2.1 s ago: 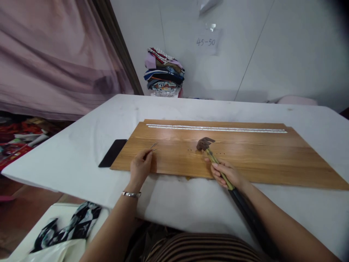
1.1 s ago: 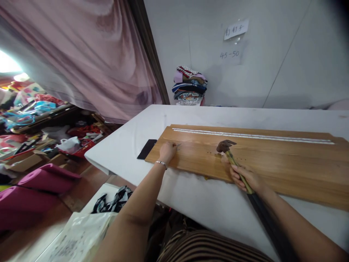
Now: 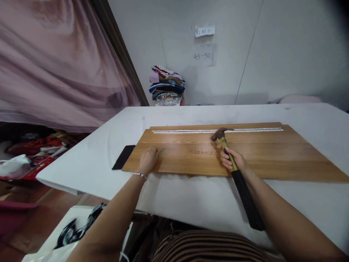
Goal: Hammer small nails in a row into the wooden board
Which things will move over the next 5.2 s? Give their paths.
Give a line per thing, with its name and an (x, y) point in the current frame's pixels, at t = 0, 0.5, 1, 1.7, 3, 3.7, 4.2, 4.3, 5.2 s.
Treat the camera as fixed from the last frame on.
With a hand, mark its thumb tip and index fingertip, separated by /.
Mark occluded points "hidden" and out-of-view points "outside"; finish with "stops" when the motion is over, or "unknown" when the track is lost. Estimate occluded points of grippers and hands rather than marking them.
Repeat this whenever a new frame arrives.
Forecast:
small metal nail: hidden hidden hidden (159, 146) (200, 147) (203, 149) stops
left hand: (158, 151)/(157, 154) (161, 149)/(161, 151) (162, 147)/(161, 151) (159, 147)/(161, 146) (200, 145)/(199, 148) (201, 147)/(202, 149) (201, 148)/(203, 149) (201, 149)/(203, 149) (202, 151)/(205, 152)
right hand: (223, 148)/(218, 148) (222, 148)/(218, 148) (222, 148)/(218, 148) (222, 148)/(218, 149) (221, 148)/(218, 148) (221, 147)/(218, 148) (221, 147)/(218, 147) (221, 148)/(217, 148) (217, 156)/(211, 154)

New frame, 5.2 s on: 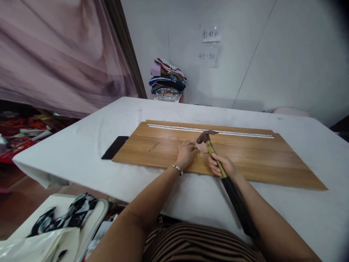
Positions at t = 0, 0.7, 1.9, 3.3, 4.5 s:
claw hammer with yellow and black handle: (224, 175) (222, 179) (222, 180) stops
left hand: (196, 149)/(199, 151) (196, 150)/(199, 151) (197, 150)/(199, 152) (178, 142)/(179, 141) (179, 142)/(178, 142)
right hand: (210, 155)/(205, 153) (207, 156)/(203, 155) (206, 158)/(202, 156) stops

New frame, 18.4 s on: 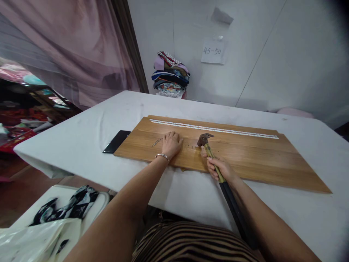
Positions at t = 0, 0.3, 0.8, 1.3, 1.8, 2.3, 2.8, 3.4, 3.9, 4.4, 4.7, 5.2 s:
claw hammer with yellow and black handle: (221, 180) (222, 180) (221, 180) (221, 180) (221, 180) (221, 180) (221, 180) (221, 180) (222, 176) (209, 163) (178, 155) (171, 173)
left hand: (181, 139)/(180, 138) (181, 139)/(180, 138) (181, 139)/(180, 138) (181, 139)/(180, 138) (181, 139)/(180, 139) (181, 139)/(180, 138) (181, 138)/(179, 139) (181, 139)/(180, 138) (207, 147)/(209, 151) (218, 130)/(218, 138) (196, 116)/(195, 128) (194, 142)/(194, 154)
right hand: (206, 159)/(204, 156) (206, 160)/(203, 157) (206, 160)/(203, 157) (206, 159)/(203, 157) (206, 159)/(203, 157) (206, 159)/(204, 156) (206, 159)/(203, 157) (206, 159)/(203, 157) (214, 150)/(211, 157) unknown

